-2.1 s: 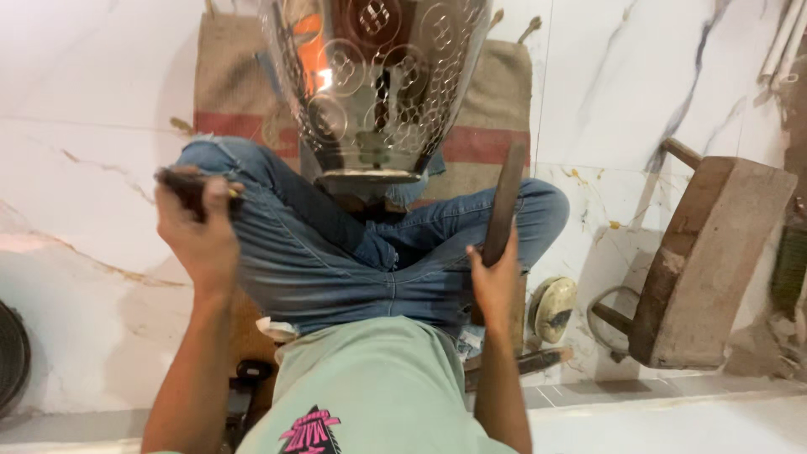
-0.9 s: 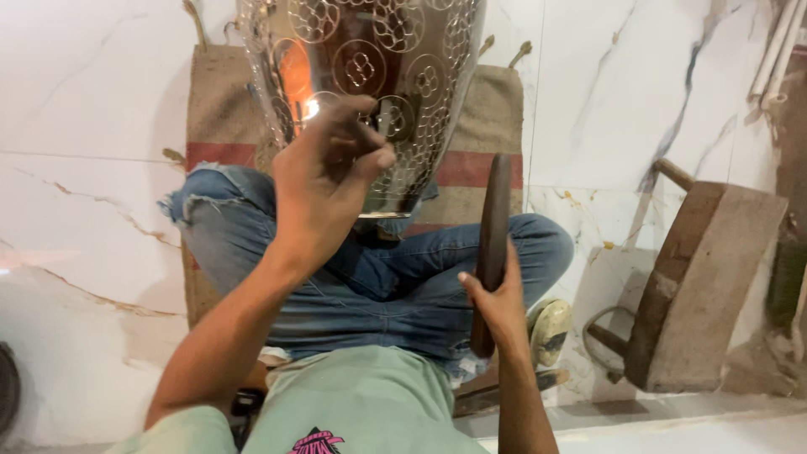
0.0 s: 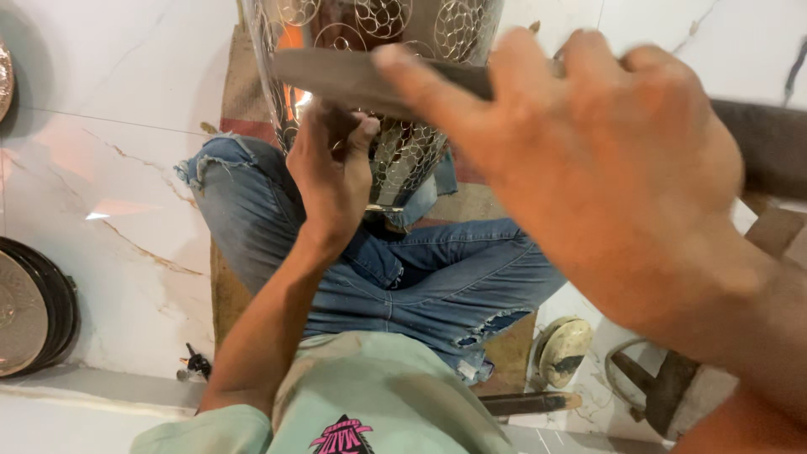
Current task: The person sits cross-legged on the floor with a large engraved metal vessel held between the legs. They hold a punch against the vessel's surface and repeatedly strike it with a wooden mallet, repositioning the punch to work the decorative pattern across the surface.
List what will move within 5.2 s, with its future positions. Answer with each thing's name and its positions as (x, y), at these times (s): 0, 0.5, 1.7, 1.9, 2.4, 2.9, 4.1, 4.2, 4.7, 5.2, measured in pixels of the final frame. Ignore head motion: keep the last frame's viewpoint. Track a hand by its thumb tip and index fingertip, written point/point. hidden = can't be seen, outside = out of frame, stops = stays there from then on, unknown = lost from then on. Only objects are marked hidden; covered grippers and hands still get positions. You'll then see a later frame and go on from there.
long flat wooden mallet: (567, 116) (510, 117) (559, 153) (507, 180) (507, 119) (549, 92) (467, 200) (485, 200) (535, 190) (530, 107)
short dark metal punch: (338, 120) (333, 140) (426, 109) (445, 134) (354, 103) (398, 87) (460, 137) (462, 142) (457, 104) (362, 74)
left hand: (365, 123)/(343, 101) (362, 134)/(334, 129) (425, 134)/(436, 105) (436, 135)/(454, 111) (384, 111)/(358, 87) (408, 108)/(406, 74) (441, 155)/(468, 140) (439, 155)/(467, 144) (446, 113)/(474, 83) (391, 86)/(369, 62)
right hand: (459, 112)/(341, 14) (500, 117)/(397, 72) (548, 181)/(563, 121) (499, 213)/(551, 165) (516, 157)/(513, 74) (542, 117)/(542, 51) (443, 231)/(490, 195) (458, 223)/(504, 198) (506, 195)/(566, 151) (552, 145)/(545, 55)

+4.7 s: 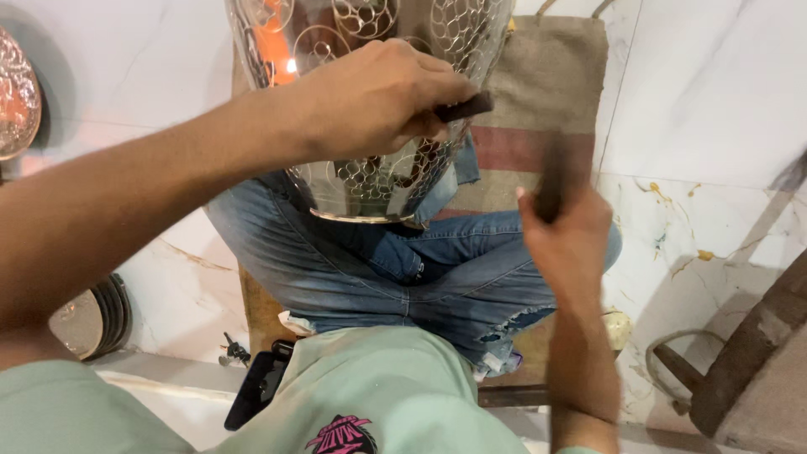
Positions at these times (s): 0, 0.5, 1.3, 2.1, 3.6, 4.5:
long flat wooden mallet: (555, 189) (545, 104) (582, 134) (533, 173) outside (639, 103)
short dark metal punch: (456, 111) (352, 84) (437, 78) (460, 96) (334, 93) (457, 81)
left hand: (445, 121)/(474, 87) (385, 93)/(358, 70) (436, 111)/(452, 67) (445, 134)/(476, 95) (369, 89)/(329, 64) (446, 114)/(470, 77)
right hand: (523, 195)/(591, 145) (572, 144)/(559, 45) (554, 128)/(609, 49) (491, 210)/(547, 164) (541, 81)/outside (544, 157)/(620, 80)

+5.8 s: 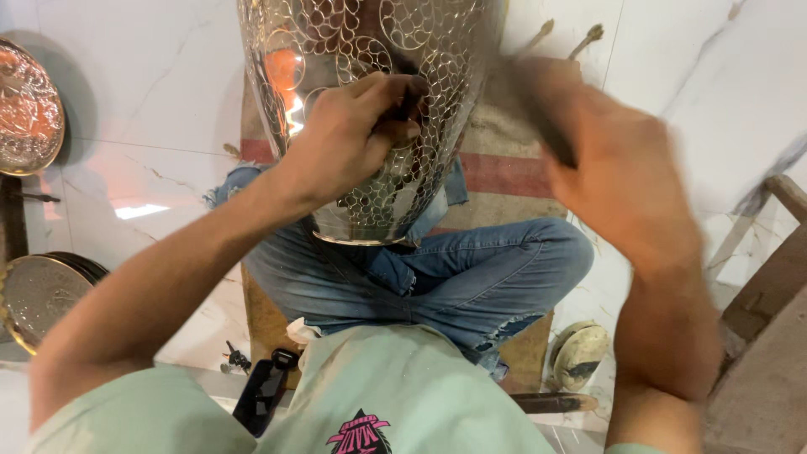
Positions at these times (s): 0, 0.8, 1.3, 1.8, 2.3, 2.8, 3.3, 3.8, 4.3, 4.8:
long flat wooden mallet: (555, 126) (560, 106) (535, 152) (590, 156) (506, 102) (401, 53) (508, 46) (538, 79) (532, 181) (555, 143)
short dark metal punch: (406, 101) (352, 125) (422, 92) (443, 120) (335, 111) (328, 128) (355, 100) (396, 96) (448, 121) (436, 99)
left hand: (413, 129)/(420, 85) (384, 118)/(368, 99) (425, 123)/(442, 82) (430, 142)/(458, 107) (373, 112)/(354, 90) (356, 118)/(326, 107) (385, 106)/(367, 86) (407, 121)/(396, 94) (431, 143)/(461, 114) (430, 122)/(439, 98)
right hand: (535, 126)/(549, 50) (527, 126)/(496, 30) (520, 195)/(553, 125) (528, 195)/(596, 141) (536, 132)/(473, 43) (418, 111)/outside (559, 67)/(467, 8) (521, 106)/(509, 23) (510, 216)/(554, 159) (544, 173)/(590, 110)

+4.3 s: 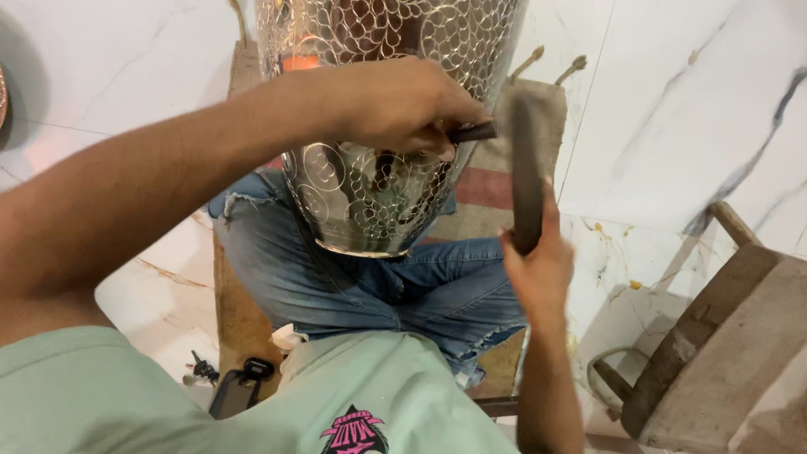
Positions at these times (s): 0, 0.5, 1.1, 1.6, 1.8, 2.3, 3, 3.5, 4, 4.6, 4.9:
long flat wooden mallet: (527, 195) (558, 162) (480, 83) (548, 156) (534, 236) (402, 316) (402, 316) (412, 305) (527, 286) (372, 285) (299, 272)
short dark metal punch: (464, 134) (456, 111) (364, 115) (196, 80) (125, 163) hidden hidden (242, 221) (332, 194) (335, 224) (342, 207)
left hand: (445, 155)/(477, 128) (448, 134)/(459, 111) (398, 116)/(376, 99) (218, 76)/(197, 59) (132, 156)/(121, 129) (224, 217)/(236, 200) (199, 223)/(198, 207) (272, 217)/(245, 206) (360, 193)/(329, 173) (353, 199)/(343, 193) (362, 197)/(351, 188)
right hand: (505, 229)/(553, 177) (548, 191)/(599, 134) (503, 115)/(450, 5) (550, 210)/(542, 137) (507, 268)/(557, 227) outside outside (413, 332)/(409, 294) (507, 316)/(547, 279) (408, 241)/(266, 230) (366, 288)/(278, 236)

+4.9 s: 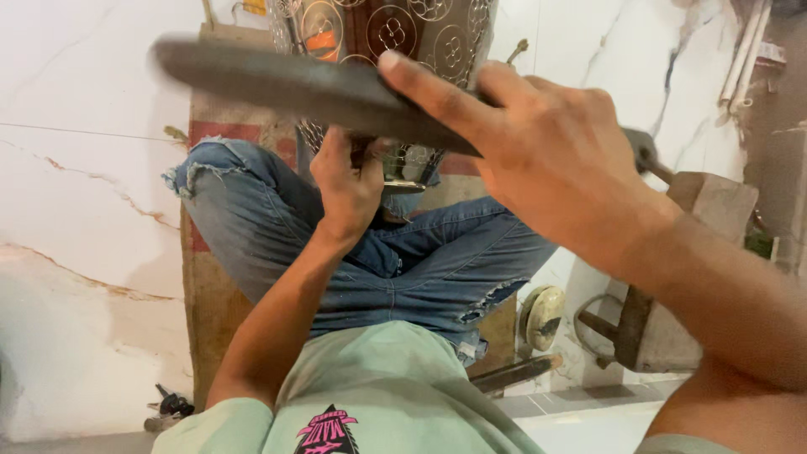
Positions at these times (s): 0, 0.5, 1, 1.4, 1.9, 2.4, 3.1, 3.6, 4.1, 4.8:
long flat wooden mallet: (410, 107) (504, 108) (498, 181) (523, 189) (523, 134) (511, 139) (468, 98) (539, 110) (516, 173) (543, 183)
short dark metal punch: (359, 151) (386, 122) (445, 132) (446, 140) (405, 113) (353, 144) (343, 144) (399, 103) (450, 113) (441, 131)
left hand: (377, 140)/(369, 128) (405, 133)/(400, 113) (427, 155)/(462, 116) (425, 158)/(463, 129) (407, 136)/(409, 97) (378, 135)/(359, 121) (366, 120)/(347, 107) (408, 127)/(406, 89) (435, 143)/(465, 104) (423, 153)/(459, 124)
right hand: (444, 160)/(392, 67) (520, 135)/(481, 66) (489, 216)/(519, 159) (490, 210)/(547, 177) (539, 164)/(526, 97) (500, 132)/(395, 88) (452, 146)/(346, 73) (555, 150)/(528, 75) (492, 213)/(541, 161) (498, 201)/(539, 182)

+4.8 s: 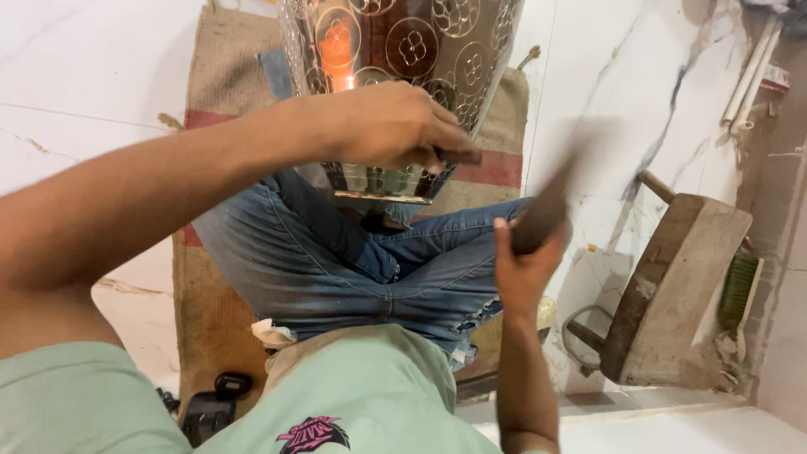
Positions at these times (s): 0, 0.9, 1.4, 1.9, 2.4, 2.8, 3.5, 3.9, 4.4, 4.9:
long flat wooden mallet: (549, 208) (532, 132) (529, 128) (506, 90) (572, 118) (613, 194) (588, 242) (557, 176) (564, 73) (545, 97)
short dark metal punch: (454, 155) (378, 138) (355, 122) (362, 128) (418, 107) (459, 148) (462, 159) (444, 117) (393, 103) (371, 113)
left hand: (434, 175)/(473, 149) (400, 144)/(388, 118) (378, 127)/(351, 111) (393, 120)/(372, 106) (431, 131)/(435, 94) (440, 168)/(460, 145) (438, 174)/(468, 162) (436, 143)/(460, 107) (408, 126)/(399, 89) (399, 118)/(373, 88)
right hand: (502, 220)/(544, 205) (543, 140)/(439, 84) (569, 144)/(489, 74) (518, 103)/(411, 51) (577, 152)/(563, 66) (511, 214)/(552, 191) (502, 230)/(533, 224) (521, 196)/(568, 142) (559, 130)/(511, 55) (576, 126)/(525, 40)

